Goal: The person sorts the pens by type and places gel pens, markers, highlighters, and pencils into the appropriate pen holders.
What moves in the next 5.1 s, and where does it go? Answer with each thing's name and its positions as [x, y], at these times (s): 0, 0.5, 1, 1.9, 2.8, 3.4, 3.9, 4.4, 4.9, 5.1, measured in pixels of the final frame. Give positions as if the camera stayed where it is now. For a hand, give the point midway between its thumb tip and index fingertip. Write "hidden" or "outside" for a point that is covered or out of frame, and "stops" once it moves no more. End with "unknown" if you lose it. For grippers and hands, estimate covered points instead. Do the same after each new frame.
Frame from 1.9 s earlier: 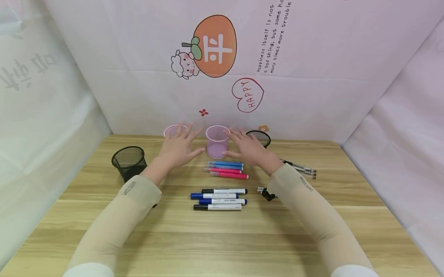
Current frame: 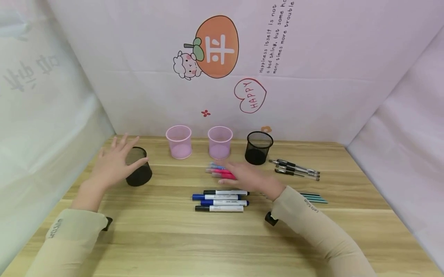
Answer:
white marker with black cap: [226, 192] [226, 192] [226, 192] [222, 192] [225, 190] [217, 179] [197, 158] [185, 150] [175, 146] [170, 145]
left hand: [148, 147] [140, 150] [139, 152] [132, 153] stops
right hand: [220, 172] [217, 179] [221, 183] [222, 189] [225, 190] [217, 178] [199, 157] [188, 145] [179, 139] [174, 139]

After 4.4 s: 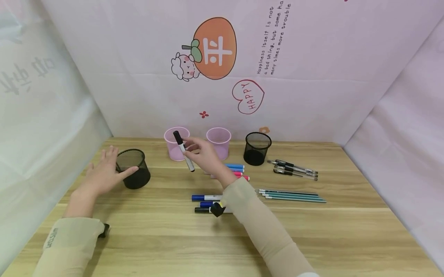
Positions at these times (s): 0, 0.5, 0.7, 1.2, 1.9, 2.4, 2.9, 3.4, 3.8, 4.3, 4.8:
white marker with black cap: [184, 151] [173, 147] [168, 146] [156, 145] [135, 165] stops
right hand: [187, 146] [178, 140] [173, 140] [163, 144] [158, 149] [166, 148] [175, 147] [186, 154] [193, 159] [204, 171] [212, 182]

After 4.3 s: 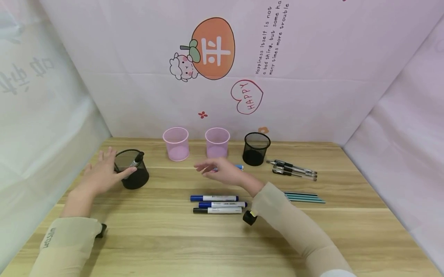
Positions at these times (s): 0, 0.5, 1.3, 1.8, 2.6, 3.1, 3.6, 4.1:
white marker with blue cap: [214, 199] [214, 199] [214, 199] [214, 195] [216, 189] [216, 179] [214, 169] [205, 157]
right hand: [203, 171] [211, 183] [215, 195] [213, 195] [215, 190] [215, 179] [213, 169] [208, 157]

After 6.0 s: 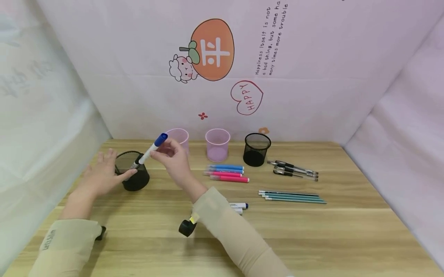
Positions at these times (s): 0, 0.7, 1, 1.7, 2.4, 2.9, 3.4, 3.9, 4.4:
white marker with blue cap: [151, 151] [141, 159] [134, 166] stops
white marker with blue cap: [238, 205] [238, 205] [238, 205] [238, 205] [238, 205] [238, 205] [238, 205] [238, 205] [221, 205]
right hand: [156, 150] [152, 153] [154, 151] [165, 160] [188, 173] [204, 181] [215, 194] [221, 202] [222, 205]

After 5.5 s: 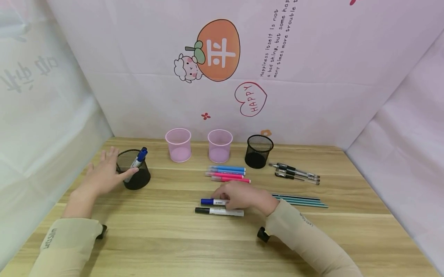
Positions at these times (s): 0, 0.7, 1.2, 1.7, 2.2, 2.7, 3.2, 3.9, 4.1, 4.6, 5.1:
white marker with blue cap: [222, 202] [222, 188] [217, 178] [204, 170] [189, 152] [179, 140] [162, 142] [141, 155] [136, 162] stops
right hand: [223, 202] [224, 187] [220, 178] [206, 168] [192, 149] [183, 138] [166, 142] [149, 150] [154, 148] [160, 150] [167, 149]

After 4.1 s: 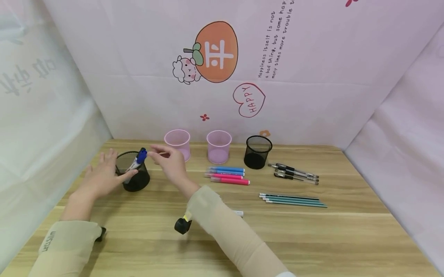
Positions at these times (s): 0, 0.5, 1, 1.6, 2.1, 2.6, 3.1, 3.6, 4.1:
white marker with black cap: [239, 213] [239, 213] [239, 213] [239, 213] [239, 213] [239, 213] [239, 213] [218, 213] [219, 213]
right hand: [153, 150] [159, 151] [167, 151] [184, 158] [196, 174] [205, 188] [214, 208] [218, 214] [218, 214]

